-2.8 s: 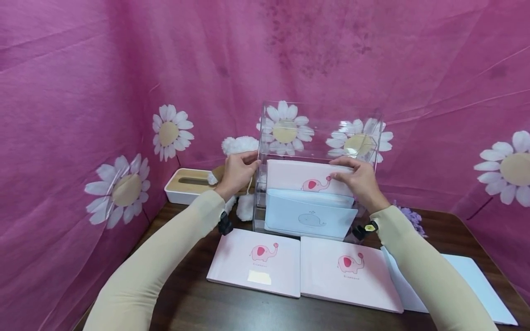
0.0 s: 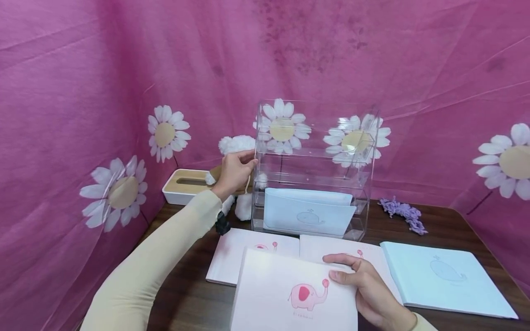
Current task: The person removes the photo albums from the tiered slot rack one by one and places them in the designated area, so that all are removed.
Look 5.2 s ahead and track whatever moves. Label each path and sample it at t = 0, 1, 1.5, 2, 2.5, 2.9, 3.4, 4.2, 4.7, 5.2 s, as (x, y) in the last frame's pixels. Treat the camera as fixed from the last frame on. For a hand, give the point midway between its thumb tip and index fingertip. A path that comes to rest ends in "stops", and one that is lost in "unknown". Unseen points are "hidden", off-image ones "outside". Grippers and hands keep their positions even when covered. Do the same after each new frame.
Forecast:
pink elephant photo album: (296, 295) (290, 320) stops
right hand: (333, 269) (318, 295) (321, 305) (322, 302) (327, 293) (350, 246) (374, 191) (342, 184) (335, 191) (331, 196)

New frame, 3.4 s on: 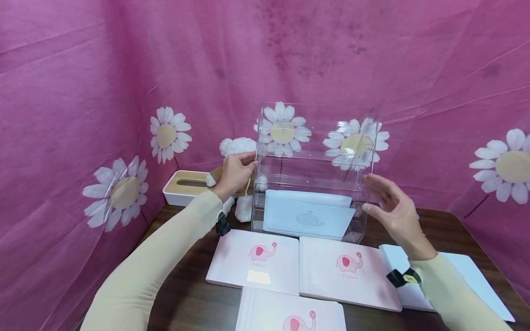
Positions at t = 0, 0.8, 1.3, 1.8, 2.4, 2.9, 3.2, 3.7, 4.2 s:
light blue whale photo album: (307, 216) (307, 216) (307, 216) (302, 215) (301, 215) (301, 214) (302, 212) (315, 204) hidden
right hand: (373, 193) (341, 186) (335, 193) (330, 198) (330, 203) (331, 203) (332, 199) (352, 190) unknown

